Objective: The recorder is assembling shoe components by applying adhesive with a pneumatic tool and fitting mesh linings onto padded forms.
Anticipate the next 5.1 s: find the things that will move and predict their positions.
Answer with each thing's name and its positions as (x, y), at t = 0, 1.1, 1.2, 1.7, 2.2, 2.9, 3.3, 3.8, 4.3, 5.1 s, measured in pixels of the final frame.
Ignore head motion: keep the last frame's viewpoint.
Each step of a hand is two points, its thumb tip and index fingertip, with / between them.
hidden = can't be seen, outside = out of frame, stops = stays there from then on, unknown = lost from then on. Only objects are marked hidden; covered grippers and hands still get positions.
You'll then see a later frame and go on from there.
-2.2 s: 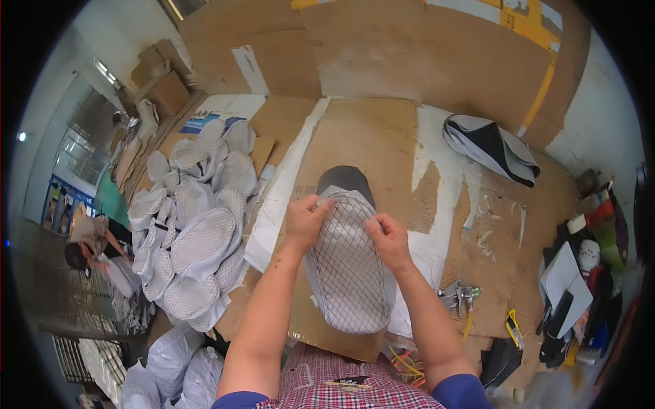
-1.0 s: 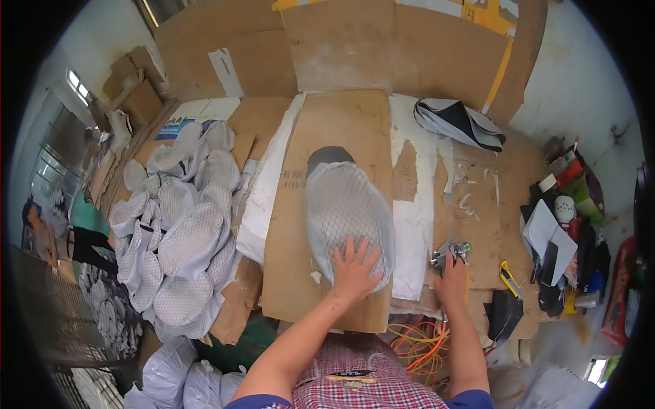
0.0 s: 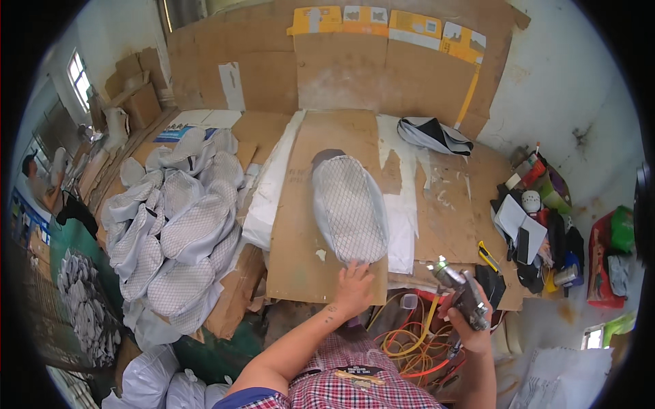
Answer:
metal pneumatic spray gun: (461, 290) (471, 329) (482, 328) (485, 326) (485, 303) (440, 248) (415, 260) (458, 290) (467, 311) (470, 336)
grey shoe upper with mesh sole: (350, 210) (345, 213) (345, 213) (345, 213) (349, 209) (266, 184) (168, 206) stops
left hand: (371, 293)/(371, 274) (297, 297)/(297, 296) (282, 303)/(282, 301) (327, 288)/(326, 285) (357, 262)/(356, 265) (212, 170)/(213, 171) (109, 240)/(110, 240) (243, 259)/(244, 257) (258, 272)/(258, 269) (327, 270)/(327, 268)
right hand: (451, 312)/(462, 276) (462, 353)/(467, 318) (470, 350)/(475, 315) (475, 342)/(480, 305) (478, 326)/(479, 288) (437, 262)/(434, 247) (404, 280)/(411, 244) (442, 308)/(455, 272) (454, 330)/(466, 296) (458, 350)/(469, 317)

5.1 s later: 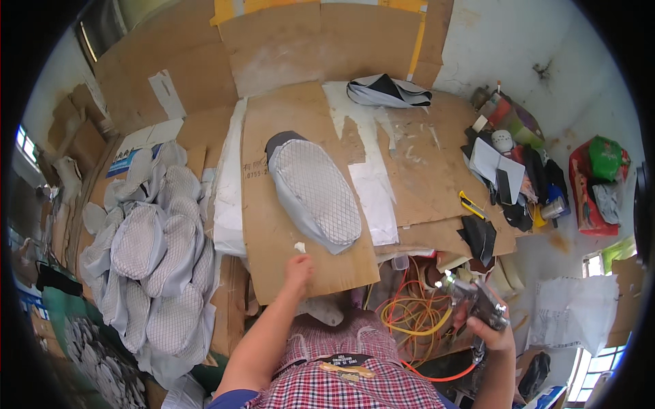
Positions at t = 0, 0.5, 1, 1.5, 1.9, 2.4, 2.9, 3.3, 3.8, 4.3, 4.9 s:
metal pneumatic spray gun: (477, 301) (404, 206) (404, 209) (404, 209) (402, 206) (456, 208) (468, 248) (485, 235) (429, 198) (379, 190) (411, 191)
grey shoe upper with mesh sole: (315, 195) (307, 198) (307, 194) (313, 192) (311, 194) (311, 192) (311, 192) (311, 192) (292, 184) (98, 182) hidden
left hand: (310, 261)/(310, 257) (317, 249)/(321, 245) (315, 254)/(316, 251) (319, 249)/(319, 248) (315, 251)/(316, 251) (316, 263)/(316, 264) (293, 289)/(295, 288) (322, 258)/(321, 256) (242, 204)/(245, 190) (66, 194)/(68, 189) (200, 244)/(204, 244)
right hand: (470, 322)/(472, 284) (399, 209)/(403, 189) (345, 221)/(341, 220) (346, 223)/(348, 209) (398, 229)/(400, 207) (457, 224)/(455, 199) (466, 267)/(458, 235) (483, 255)/(475, 221) (427, 206)/(420, 194) (370, 200)/(365, 181) (407, 194)/(418, 174)

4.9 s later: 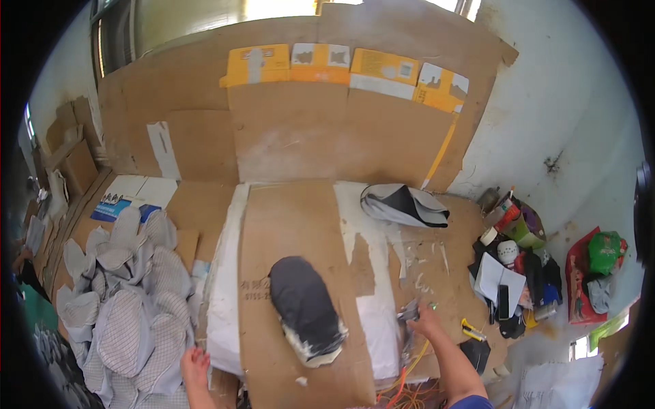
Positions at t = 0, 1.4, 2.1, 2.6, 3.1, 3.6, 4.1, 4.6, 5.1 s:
metal pneumatic spray gun: (411, 312) (422, 329) stops
stack of grey shoe uppers: (404, 206) (377, 281) (374, 287) (387, 294) (396, 289) (349, 229) (309, 320) (307, 333) (304, 341)
grey shoe upper with mesh sole: hidden hidden hidden hidden hidden (348, 297) (314, 327) (313, 335) (315, 341)
left hand: (189, 349)/(193, 349) (359, 306)/(358, 308) (353, 312)/(349, 311) (384, 300)/(389, 301) (412, 315)/(411, 319) (296, 311)/(318, 286) (295, 334)/(270, 323) (289, 293)/(273, 285) (294, 283)/(292, 277)
right hand: (410, 323)/(423, 301) (400, 294)/(396, 299) (388, 323)/(380, 303) (421, 300)/(422, 282) (417, 306)/(408, 298) (444, 294)/(425, 271) (369, 335)/(372, 314) (303, 349)/(294, 329) (301, 325)/(298, 299)

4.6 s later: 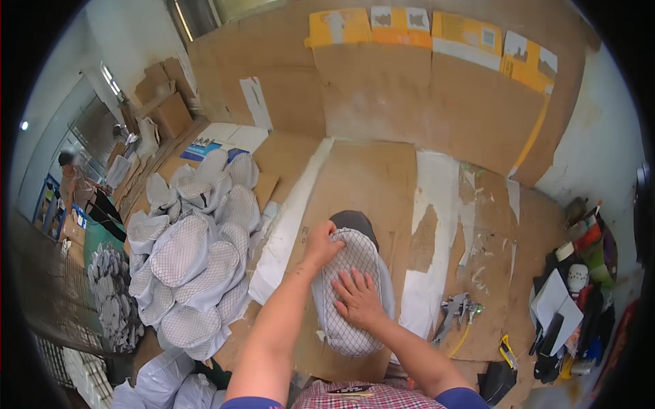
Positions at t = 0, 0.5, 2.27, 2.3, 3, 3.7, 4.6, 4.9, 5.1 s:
metal pneumatic spray gun: (456, 311) (456, 311) outside outside outside outside (431, 329) stops
stack of grey shoe uppers: (353, 292) (350, 298) hidden hidden hidden hidden (363, 338) (380, 293) (375, 294)
grey shoe upper with mesh sole: (351, 291) (350, 297) (317, 327) (317, 327) (317, 327) (331, 314) (356, 312) (279, 305) (193, 294)
left hand: (345, 246)/(333, 235) (352, 237)/(352, 231) (284, 358)/(284, 354) (282, 359)/(282, 355) (268, 365)/(269, 363) (347, 338)/(346, 335) (329, 320)/(333, 324) (240, 291)/(243, 295) (146, 286)/(146, 288)
right hand: (338, 303)/(336, 281) (346, 279)/(351, 254) outside outside outside outside (395, 315)/(387, 299) (435, 282)/(421, 272) (441, 276)/(429, 266)

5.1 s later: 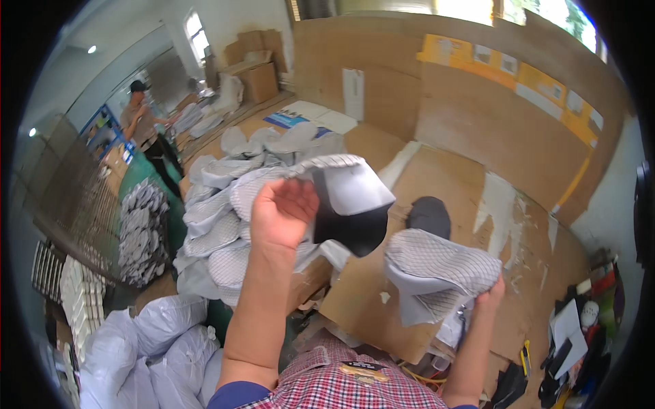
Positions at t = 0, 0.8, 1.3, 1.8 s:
stack of grey shoe uppers: (440, 271) (445, 275) (422, 295) (430, 248)
grey shoe upper with mesh sole: (343, 196) (191, 165) (214, 175) (214, 175)
left hand: (281, 182)/(283, 183) (217, 163)/(220, 165) (398, 260)/(399, 264) (435, 212)/(431, 193)
right hand: (496, 266)/(488, 256) (499, 275)/(489, 264) (465, 328)/(458, 322) (435, 286)/(445, 277)

